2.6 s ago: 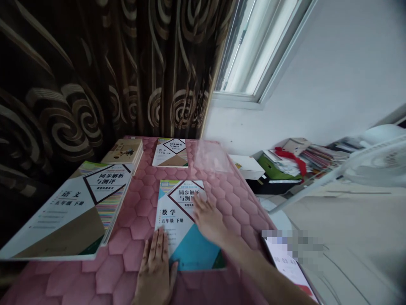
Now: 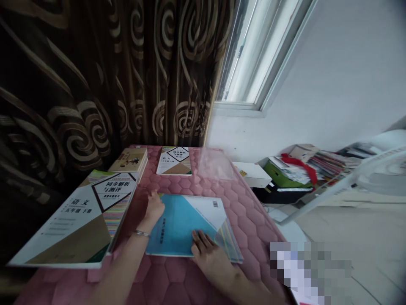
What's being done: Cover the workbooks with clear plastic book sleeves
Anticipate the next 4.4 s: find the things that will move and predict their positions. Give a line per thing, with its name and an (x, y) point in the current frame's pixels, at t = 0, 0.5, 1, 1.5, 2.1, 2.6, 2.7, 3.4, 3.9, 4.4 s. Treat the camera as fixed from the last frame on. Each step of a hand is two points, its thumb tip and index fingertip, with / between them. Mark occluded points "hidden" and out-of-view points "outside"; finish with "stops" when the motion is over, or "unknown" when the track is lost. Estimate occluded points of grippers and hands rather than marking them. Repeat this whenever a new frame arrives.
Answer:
clear plastic book sleeve: (192, 225) (194, 227) (192, 228) (192, 228) (192, 189) stops
left hand: (162, 200)/(162, 191) (193, 215)/(194, 202) (163, 261)/(173, 238) (154, 247)/(162, 247) (189, 271)/(190, 247) (189, 263)/(191, 249) (188, 263)/(191, 249) (177, 258)/(186, 248) (173, 250)/(184, 246) (192, 273)/(196, 250)
right hand: (196, 250)/(191, 246) (201, 264)/(190, 250) (229, 259)/(217, 255) (232, 249)/(224, 250) (222, 172)/(220, 174) (204, 161)/(207, 159) (203, 166)/(205, 161) (224, 264)/(215, 244) (226, 260)/(216, 250) unknown

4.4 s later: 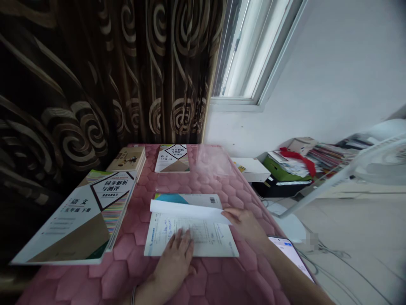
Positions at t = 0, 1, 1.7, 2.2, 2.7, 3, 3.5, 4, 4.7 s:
blue and white math workbook: (190, 225) (197, 233) (199, 238) (200, 245) (198, 243) (198, 243) (198, 240) (195, 237) (193, 236)
clear plastic book sleeve: (187, 189) (187, 189) (192, 193) (196, 196) (193, 193) (192, 193) stops

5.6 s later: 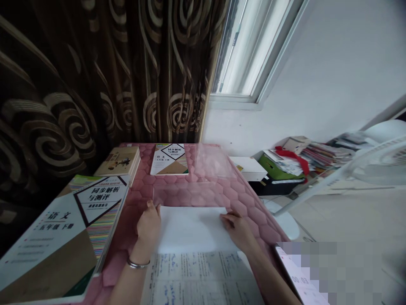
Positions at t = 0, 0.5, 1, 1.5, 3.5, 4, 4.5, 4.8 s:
left hand: (156, 206)/(148, 203) (157, 206)/(149, 204) (156, 206)/(150, 204) (153, 208)/(154, 208) (157, 209)/(156, 217) stops
right hand: (224, 217)/(218, 219) (227, 215)/(225, 215) (222, 212)/(221, 218) (224, 210)/(224, 209) (228, 209)/(229, 216) (228, 207)/(230, 216) (226, 210)/(226, 218) (226, 209)/(227, 216)

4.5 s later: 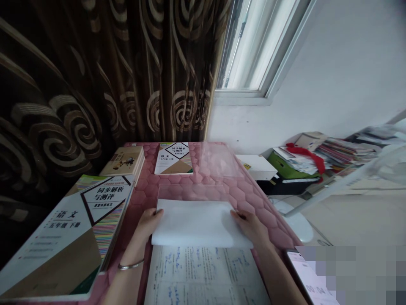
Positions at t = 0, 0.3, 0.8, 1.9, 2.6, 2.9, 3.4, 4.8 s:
blue and white math workbook: (201, 247) (200, 246) (201, 246) (201, 245) (200, 245) (200, 245) (200, 242) (199, 239)

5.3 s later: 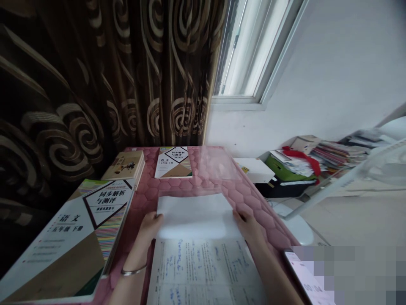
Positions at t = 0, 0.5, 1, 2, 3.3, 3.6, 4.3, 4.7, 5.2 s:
left hand: (161, 215)/(162, 222) (163, 212)/(160, 222) (162, 210)/(160, 222) (161, 212)/(160, 223) (161, 215)/(161, 225) (161, 215)/(161, 225) (160, 213)/(161, 222) (160, 214)/(159, 221) (157, 214)/(151, 210)

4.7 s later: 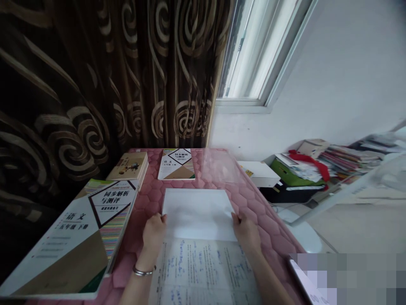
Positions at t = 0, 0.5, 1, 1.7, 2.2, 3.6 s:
left hand: (163, 215)/(161, 222) (160, 215)/(154, 211) (179, 217)/(181, 206) (185, 199)/(178, 189) (195, 197)/(189, 187) (166, 210)/(165, 200)
right hand: (234, 214)/(235, 218) (232, 212)/(234, 217) (231, 211)/(234, 216) (232, 213)/(228, 209) (233, 213)/(230, 209) (207, 195)/(215, 187)

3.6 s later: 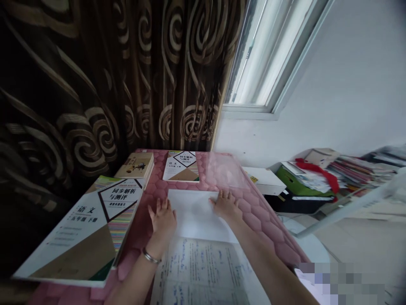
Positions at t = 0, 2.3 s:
left hand: (169, 210)/(169, 200) (242, 227)/(234, 214)

